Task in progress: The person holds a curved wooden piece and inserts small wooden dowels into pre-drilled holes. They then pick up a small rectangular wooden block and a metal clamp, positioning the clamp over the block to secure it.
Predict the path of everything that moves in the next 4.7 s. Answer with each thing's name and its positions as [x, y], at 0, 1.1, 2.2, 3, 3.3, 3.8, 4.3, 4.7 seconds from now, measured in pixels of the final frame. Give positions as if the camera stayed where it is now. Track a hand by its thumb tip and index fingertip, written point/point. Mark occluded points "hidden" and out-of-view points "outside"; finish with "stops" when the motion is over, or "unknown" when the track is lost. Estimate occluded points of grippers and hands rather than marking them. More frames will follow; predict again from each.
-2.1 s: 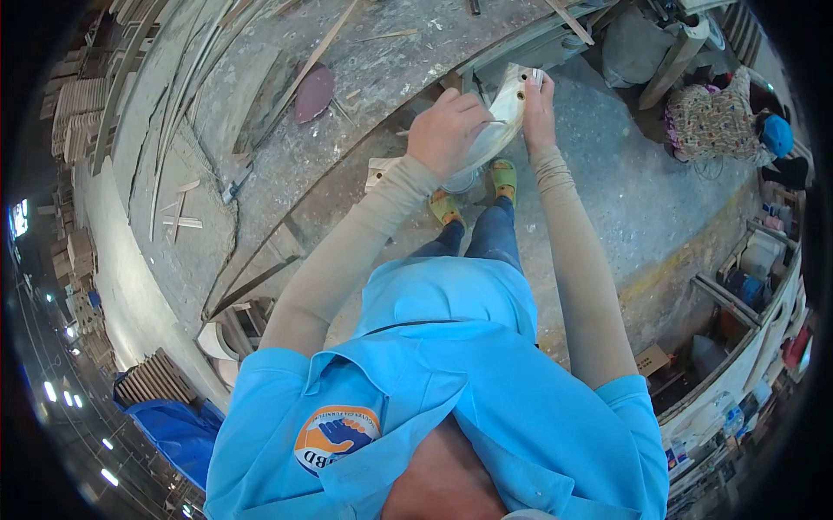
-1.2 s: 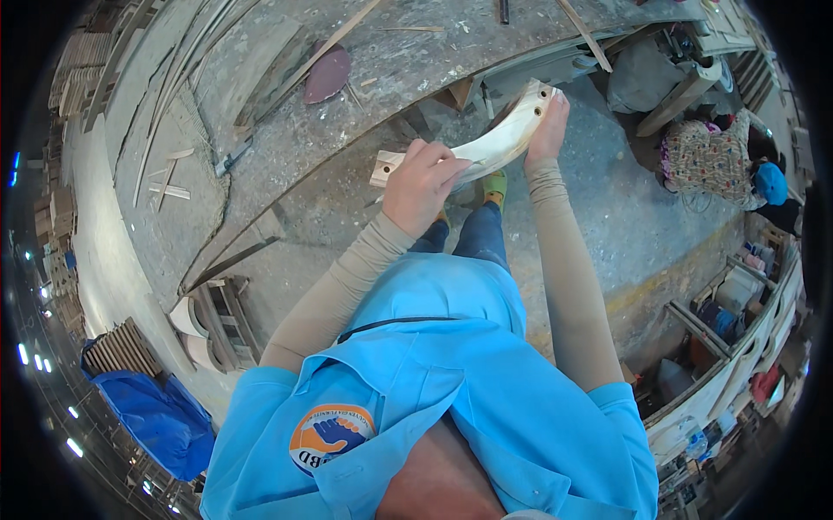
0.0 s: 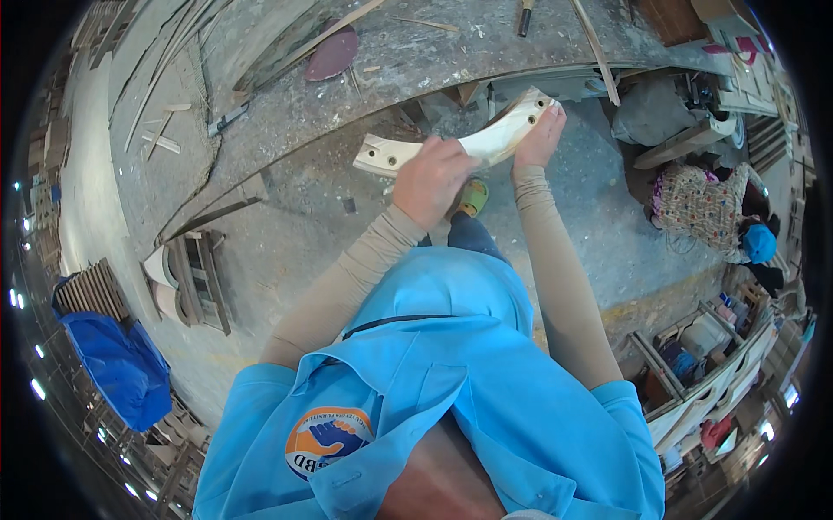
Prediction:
thin metal scraper blade: [435, 179] [443, 178] [420, 181] [426, 183] [415, 190] [424, 192] [421, 190] [421, 187]
left hand: [470, 180]/[478, 170] [472, 173]/[480, 163] [455, 179]/[464, 167] [459, 183]/[466, 173] [443, 191]/[450, 181] [455, 190]/[461, 179] [454, 185]/[460, 176] [452, 182]/[459, 174]

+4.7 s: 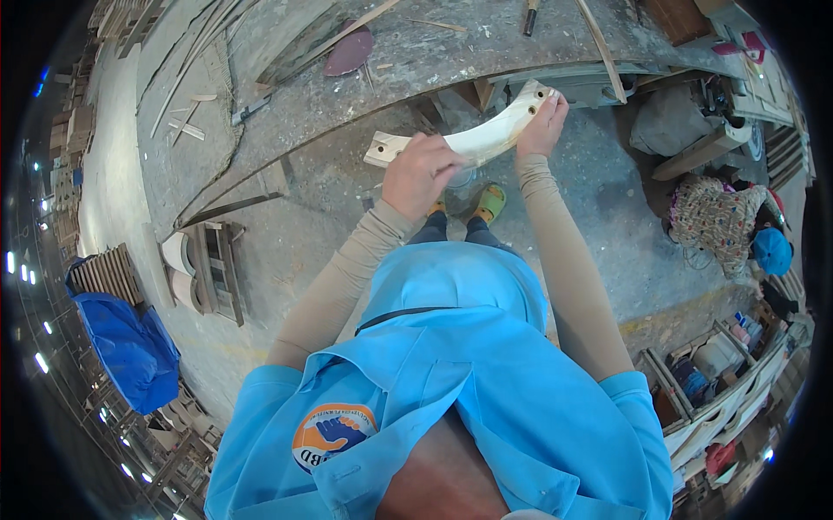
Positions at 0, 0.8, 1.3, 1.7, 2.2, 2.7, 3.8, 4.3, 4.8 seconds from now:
thin metal scraper blade: [424, 174] [406, 170] [407, 177] [404, 180] [404, 178] [401, 173] [377, 185] [412, 193] [421, 186]
left hand: [455, 171]/[461, 163] [437, 168]/[440, 159] [439, 174]/[442, 167] [433, 179]/[436, 172] [430, 177]/[433, 170] [427, 177]/[433, 169] [400, 181]/[398, 172] [439, 185]/[440, 173] [443, 182]/[447, 166]

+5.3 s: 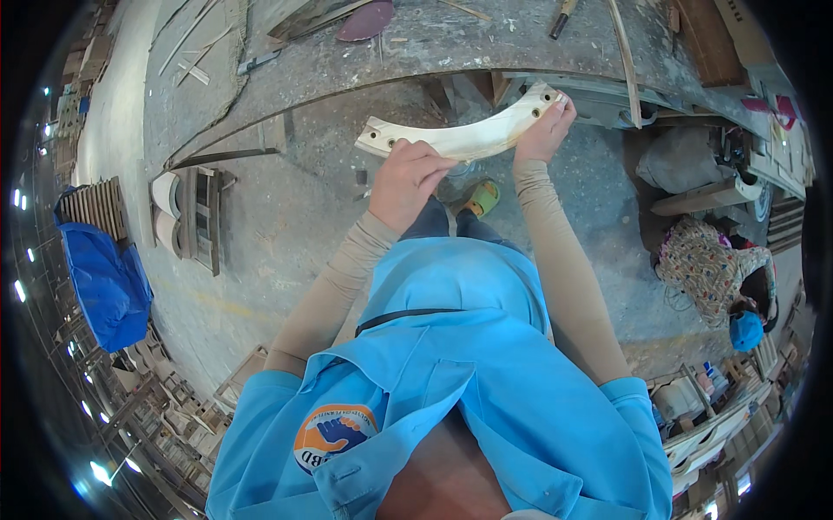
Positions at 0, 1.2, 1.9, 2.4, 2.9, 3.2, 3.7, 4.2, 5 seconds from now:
thin metal scraper blade: [414, 177] [464, 128] [413, 136] [459, 102] [475, 113] [428, 118] [367, 132] [373, 163] [372, 186]
left hand: [441, 173]/[448, 163] [482, 135]/[495, 127] [426, 155]/[442, 157] [474, 119]/[484, 117] [482, 133]/[495, 133] [443, 144]/[456, 144] [382, 150]/[394, 148] [384, 166]/[395, 153] [400, 181]/[409, 165]

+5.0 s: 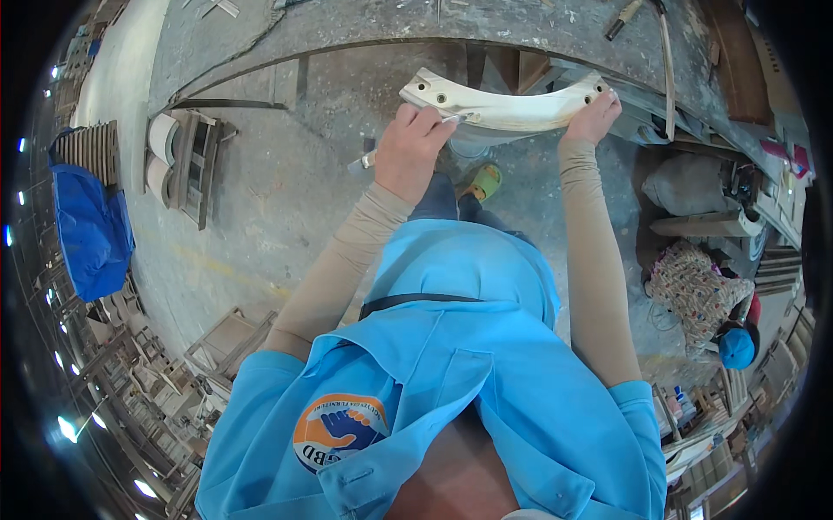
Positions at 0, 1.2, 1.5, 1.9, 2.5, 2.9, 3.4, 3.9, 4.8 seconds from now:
thin metal scraper blade: [409, 140] [427, 150] [429, 147] [421, 154] [416, 149] [431, 145] [419, 143] [423, 146] [413, 141]
left hand: [440, 140]/[454, 125] [458, 145]/[470, 132] [456, 147]/[467, 132] [442, 153]/[456, 139] [440, 144]/[451, 132] [450, 142]/[457, 129] [450, 141]/[463, 127] [453, 149]/[468, 138] [448, 144]/[464, 131]
right hand: [613, 94]/[602, 89] [610, 85]/[602, 84] [609, 85]/[600, 83] [607, 85]/[599, 84] [608, 85]/[601, 82] [609, 85]/[602, 83] [608, 81]/[602, 81] stops

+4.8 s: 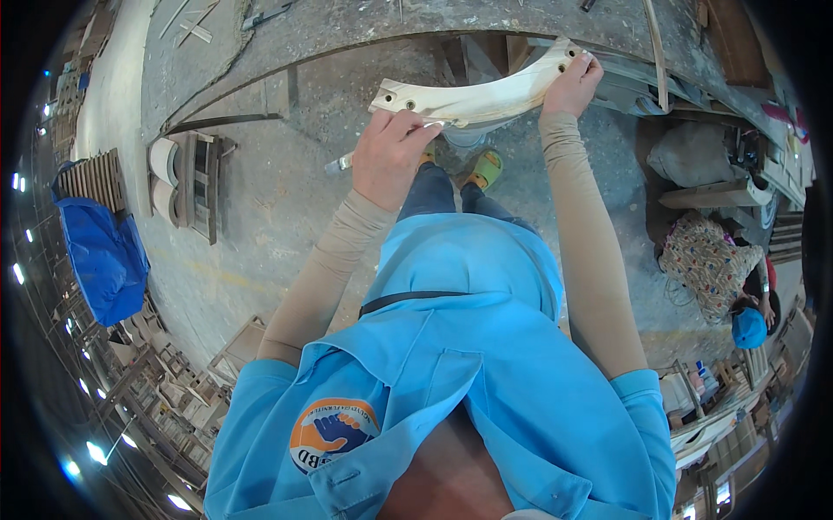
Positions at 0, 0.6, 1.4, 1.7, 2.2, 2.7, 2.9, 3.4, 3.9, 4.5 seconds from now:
thin metal scraper blade: [388, 144] [399, 150] [402, 134] [403, 143] [393, 151] [391, 157] [404, 153] [375, 163] [358, 156] [407, 149]
left hand: [424, 143]/[438, 128] [422, 140]/[428, 127] [427, 126]/[434, 113] [434, 128]/[439, 118] [430, 131]/[428, 124] [425, 133]/[421, 126] [444, 132]/[432, 129] [410, 139]/[396, 136] [390, 139]/[396, 126] [438, 144]/[446, 131]

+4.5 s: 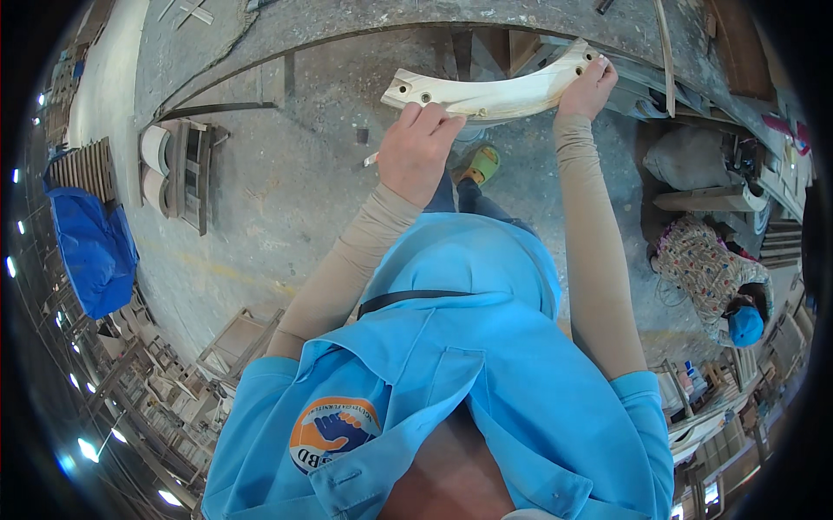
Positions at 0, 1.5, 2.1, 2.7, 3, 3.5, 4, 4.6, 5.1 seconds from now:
thin metal scraper blade: [419, 138] [390, 130] [373, 116] [422, 69] [445, 73] [431, 49] [406, 58] [419, 65] [386, 76]
left hand: [451, 135]/[461, 122] [422, 134]/[435, 122] [401, 124]/[421, 115] [438, 96]/[459, 95] [450, 94]/[462, 98] [431, 75]/[443, 79] [425, 83]/[442, 83] [434, 88]/[452, 89] [408, 91]/[430, 86]

